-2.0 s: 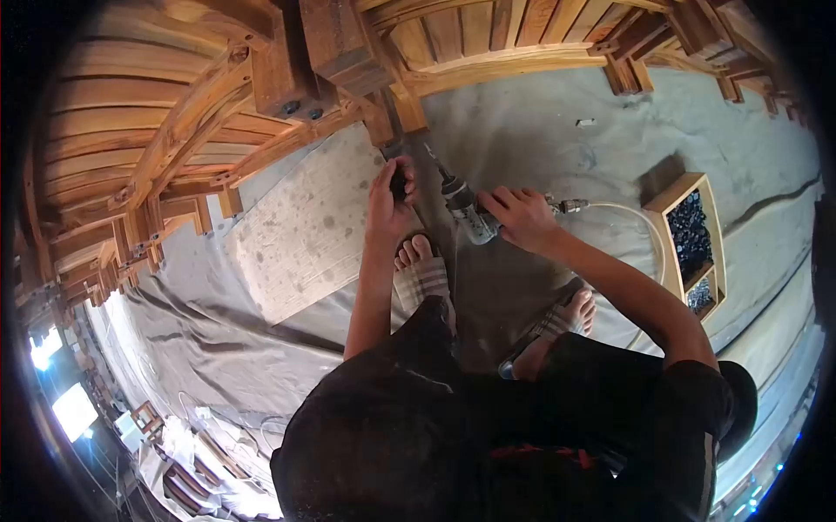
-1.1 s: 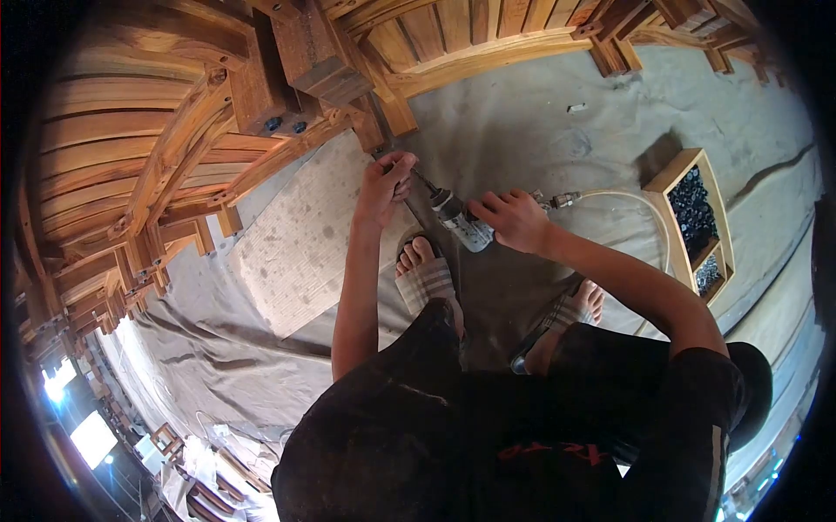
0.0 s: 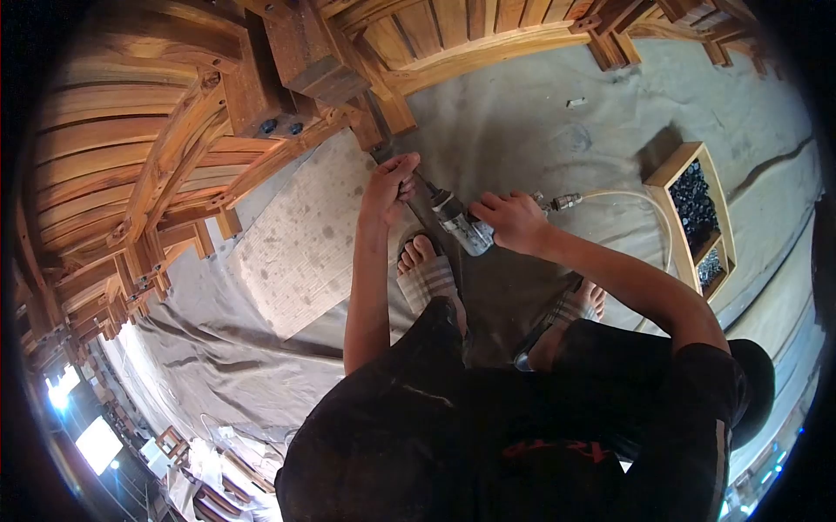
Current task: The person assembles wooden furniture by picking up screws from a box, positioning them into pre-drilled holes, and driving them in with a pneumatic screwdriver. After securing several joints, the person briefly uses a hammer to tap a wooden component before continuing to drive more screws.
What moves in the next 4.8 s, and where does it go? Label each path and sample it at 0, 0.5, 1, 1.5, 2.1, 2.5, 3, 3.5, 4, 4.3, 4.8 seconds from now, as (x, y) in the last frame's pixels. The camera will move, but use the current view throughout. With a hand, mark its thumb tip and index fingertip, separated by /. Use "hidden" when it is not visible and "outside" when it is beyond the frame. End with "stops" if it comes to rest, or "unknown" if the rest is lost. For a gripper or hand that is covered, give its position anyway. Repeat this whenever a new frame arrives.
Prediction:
silver pneumatic screwdriver: (461, 223) (461, 221) (461, 224) (459, 222) (448, 205) (448, 204) (444, 203) (445, 203) (441, 203) stops
left hand: (413, 156)/(414, 162) (421, 150)/(420, 155) (425, 155)/(425, 159) (427, 154)/(426, 161) (412, 138)/(422, 143) (412, 137)/(423, 141) (409, 135)/(419, 138) (411, 135)/(419, 139) (389, 181)/(403, 192) (443, 225)/(434, 240) (454, 231)/(438, 233)
right hand: (497, 232)/(477, 211) (494, 228)/(476, 208) (496, 229)/(475, 210) (492, 227)/(475, 211) (474, 211)/(463, 195) (473, 210)/(462, 192) (472, 210)/(460, 192) (470, 211)/(457, 190) (471, 207)/(459, 190) (469, 211)/(458, 189) (470, 214)/(453, 184)

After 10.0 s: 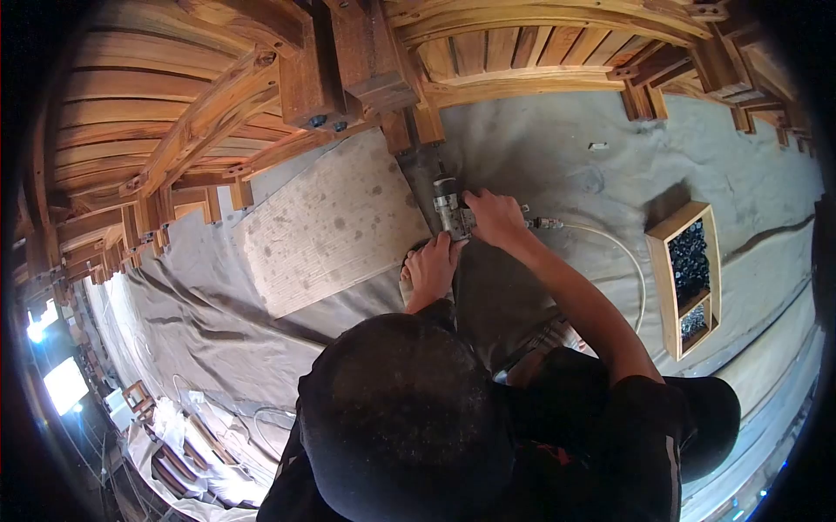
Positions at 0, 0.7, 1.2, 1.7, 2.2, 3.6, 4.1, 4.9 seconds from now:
silver pneumatic screwdriver: (449, 209) (450, 208) (452, 221) (407, 267) (406, 281) (544, 269) (560, 261) (552, 273)
handful of black plastic foot caps: hidden hidden (392, 234) hidden hidden hidden (371, 157) (303, 122)
small silver screw: hidden hidden hidden hidden hidden outside outside (447, 12)
left hand: (462, 243)/(445, 246) (462, 242)/(446, 247) (386, 208)/(398, 215) (360, 176)/(370, 195) (345, 183)/(355, 211) unknown
right hand: (478, 228)/(469, 197) (476, 227)/(471, 197) (481, 235)/(472, 208) (449, 279)/(426, 253) (457, 289)/(426, 258) (485, 266)/(503, 248) (502, 243)/(522, 236) (495, 261)/(512, 256)

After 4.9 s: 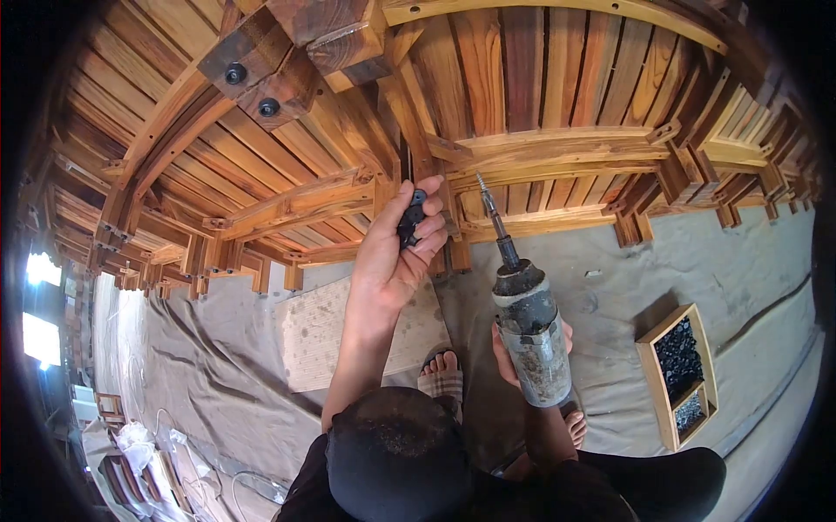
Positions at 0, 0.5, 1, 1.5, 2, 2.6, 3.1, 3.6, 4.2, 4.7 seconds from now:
silver pneumatic screwdriver: (530, 333) (516, 337) (503, 333) (494, 325) (485, 321) (454, 333) (440, 333) (429, 336) stops
handful of black plastic foot caps: (409, 227) (411, 221) (401, 216) (395, 209) (393, 221) hidden hidden hidden hidden hidden
black plastic foot cap: (418, 197) (421, 192) (412, 186) (405, 179) (411, 191) (380, 226) (377, 239) (379, 246) stops
small silver screw: (481, 181) (447, 187) (435, 193) (420, 194) (414, 203) (383, 234) (379, 248) (379, 260) stops
left hand: (403, 181)/(430, 186) (405, 181)/(429, 178) (395, 170)/(429, 174) (382, 154)/(421, 180) (398, 169)/(420, 199) (365, 208)/(387, 230) (368, 223)/(382, 243) (368, 229)/(385, 250) (368, 230)/(383, 252) (360, 227)/(379, 248)
right hand: (496, 327)/(505, 320) (486, 340)/(500, 322) (478, 340)/(492, 314) (473, 336)/(483, 310) (471, 332)/(484, 312) (440, 355)/(455, 321) (440, 351)/(447, 327) (432, 353)/(440, 327) (436, 348)/(443, 321) (433, 352)/(441, 316)

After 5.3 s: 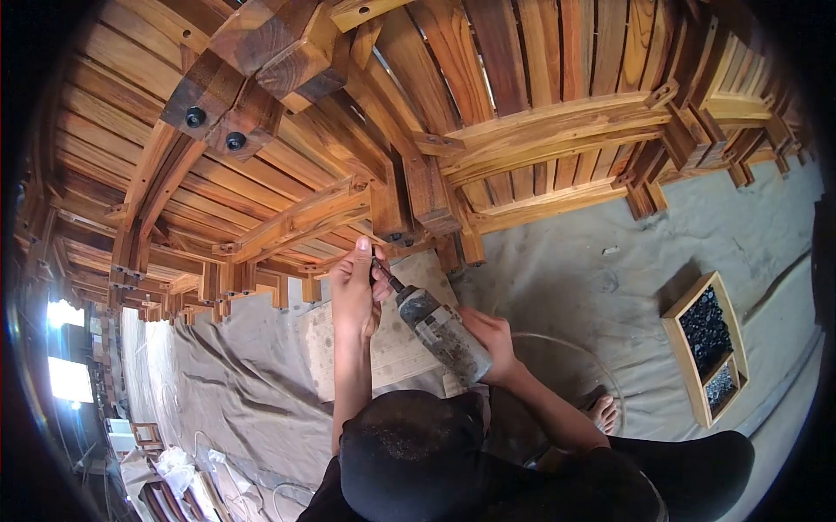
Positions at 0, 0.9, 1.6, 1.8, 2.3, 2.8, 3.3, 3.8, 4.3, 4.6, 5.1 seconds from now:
silver pneumatic screwdriver: (441, 334) (427, 335) (459, 328) (462, 324) stops
black plastic foot cap: (374, 260) (383, 254) (446, 239) stops
left hand: (362, 239)/(380, 258) (374, 239)/(392, 264) (448, 244)/(458, 251) (450, 241)/(460, 248) (449, 240)/(460, 247) (445, 243)/(458, 249) (445, 283)/(460, 282) stops
right hand: (447, 352)/(451, 322) (444, 350)/(442, 321) (456, 340)/(461, 328) (454, 339)/(464, 324) (438, 349)/(464, 321) (444, 349)/(466, 321) (459, 333)/(466, 322) (456, 335)/(466, 318) (445, 345)/(466, 317) (443, 351)/(465, 316) (455, 331)/(467, 321)

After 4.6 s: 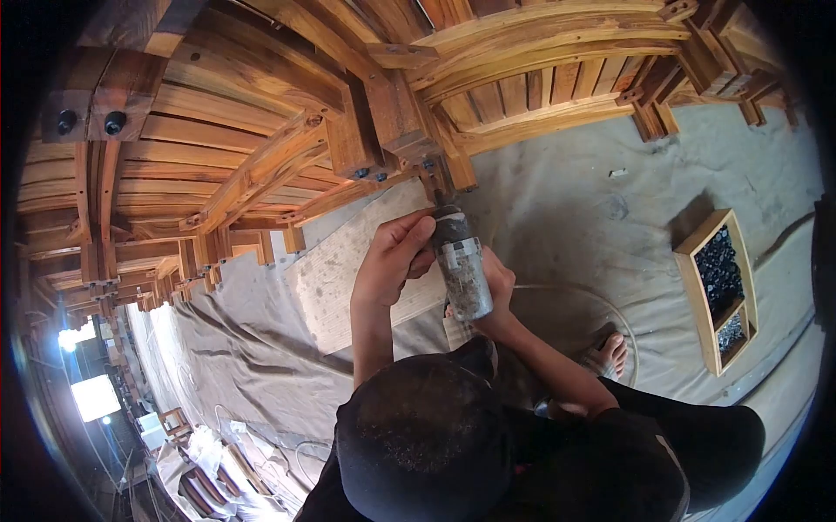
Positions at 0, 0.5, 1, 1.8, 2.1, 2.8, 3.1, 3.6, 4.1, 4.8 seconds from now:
right hand: (435, 303)/(458, 258) (447, 277)/(460, 264) (441, 290)/(454, 258) (436, 300)/(453, 256) (445, 281)/(456, 265) (446, 279)/(456, 259) (440, 286)/(455, 256) (436, 292)/(453, 253) (444, 278)/(454, 258) (449, 276)/(453, 256)

